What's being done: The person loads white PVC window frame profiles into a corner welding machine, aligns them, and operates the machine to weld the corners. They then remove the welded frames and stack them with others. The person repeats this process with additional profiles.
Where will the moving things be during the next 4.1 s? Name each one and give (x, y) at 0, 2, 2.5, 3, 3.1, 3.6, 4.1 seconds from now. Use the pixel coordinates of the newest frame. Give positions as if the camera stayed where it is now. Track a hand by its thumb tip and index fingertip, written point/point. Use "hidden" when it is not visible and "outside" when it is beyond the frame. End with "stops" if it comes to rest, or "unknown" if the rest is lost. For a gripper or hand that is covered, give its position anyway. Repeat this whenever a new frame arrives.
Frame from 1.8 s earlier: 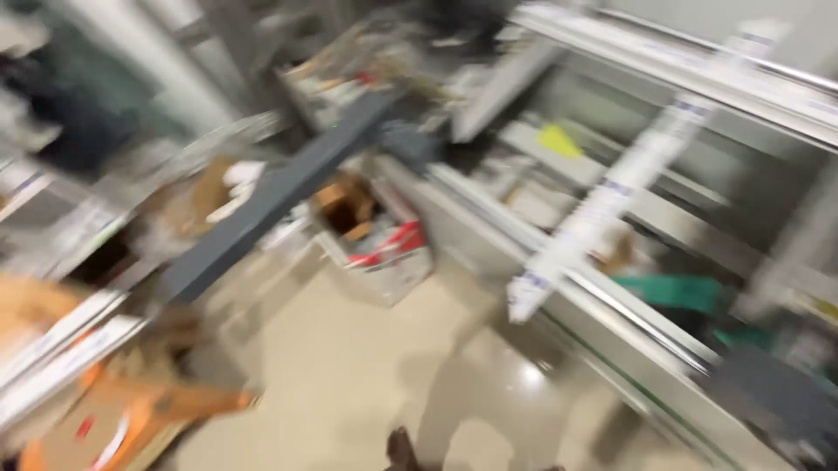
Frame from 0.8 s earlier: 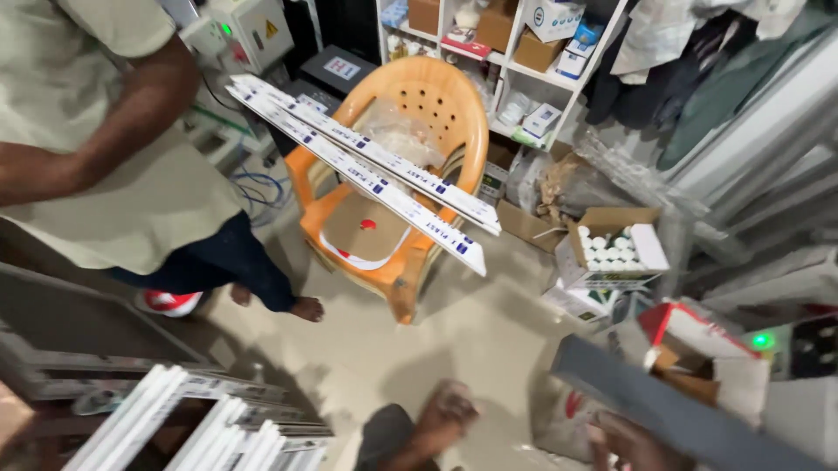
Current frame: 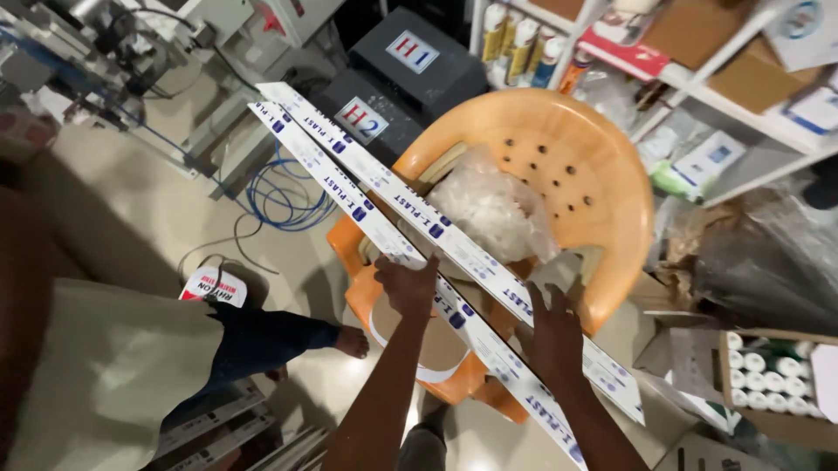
long white PVC profile: (422, 277) outside outside outside outside outside outside
long white PVC profile: (456, 246) hidden hidden outside outside outside outside
left hand: (436, 258)/(383, 258) outside unknown

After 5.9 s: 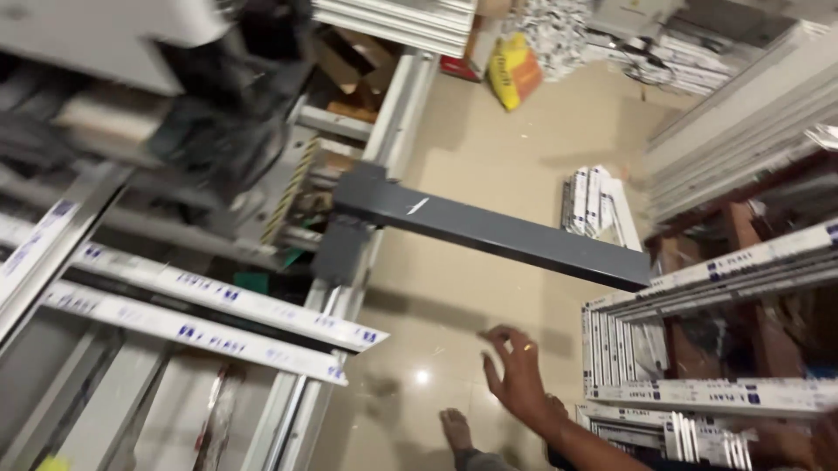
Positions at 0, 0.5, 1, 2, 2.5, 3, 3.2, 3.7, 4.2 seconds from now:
short white PVC profile: (577, 203) (577, 203) (577, 203) (577, 203) (577, 203) (573, 209) (569, 209) (555, 196) (563, 192)
right hand: (485, 359)/(481, 333) (536, 324)/(535, 305) (615, 400)/(622, 393) (654, 233)/(643, 247) (605, 236)/(602, 244) (580, 217)/(572, 224) (574, 214)/(569, 222) (569, 213)/(569, 215) (587, 206)/(592, 199)

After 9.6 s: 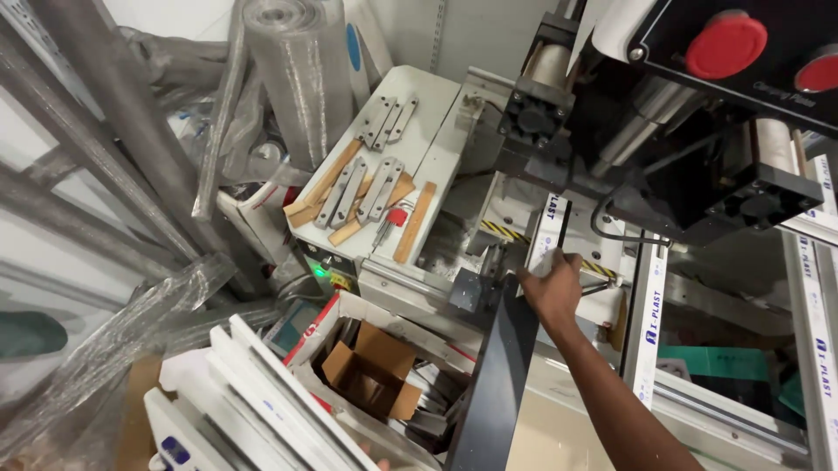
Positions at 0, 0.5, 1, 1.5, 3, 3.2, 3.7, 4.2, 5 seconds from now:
bundle of short white PVC profiles: hidden hidden (412, 401) (465, 466) (528, 466) (528, 466) hidden hidden hidden
short white PVC profile: hidden hidden hidden (579, 427) outside outside outside outside outside
right hand: (520, 272)/(549, 258) (517, 269)/(562, 249) outside/(477, 468) outside outside outside outside outside outside

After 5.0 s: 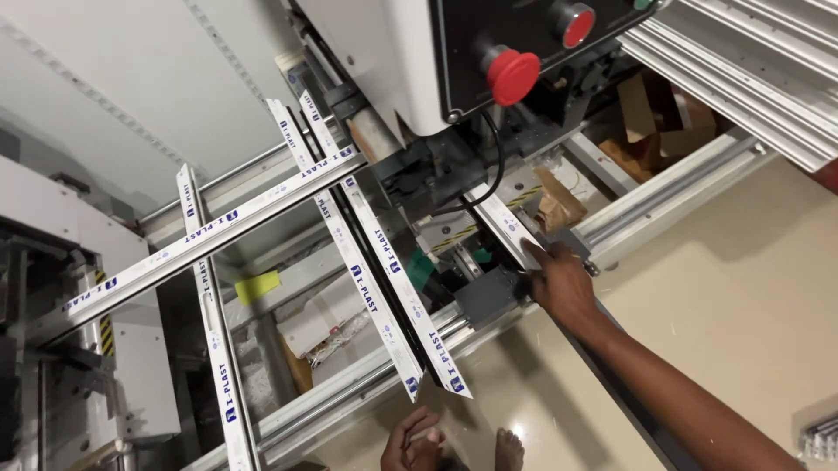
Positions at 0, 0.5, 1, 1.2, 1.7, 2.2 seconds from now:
short white PVC profile: (504, 225) (505, 217) (514, 215) (528, 239) (518, 229) (529, 239)
left hand: (434, 433)/(421, 414) (450, 430)/(436, 408) (562, 237)/(556, 133) (513, 169)/(565, 59) (495, 158)/(566, 50) (519, 173)/(567, 62)
right hand: (528, 273)/(524, 240) (518, 249)/(527, 228) (529, 252)/(534, 223) (520, 251)/(536, 229) stops

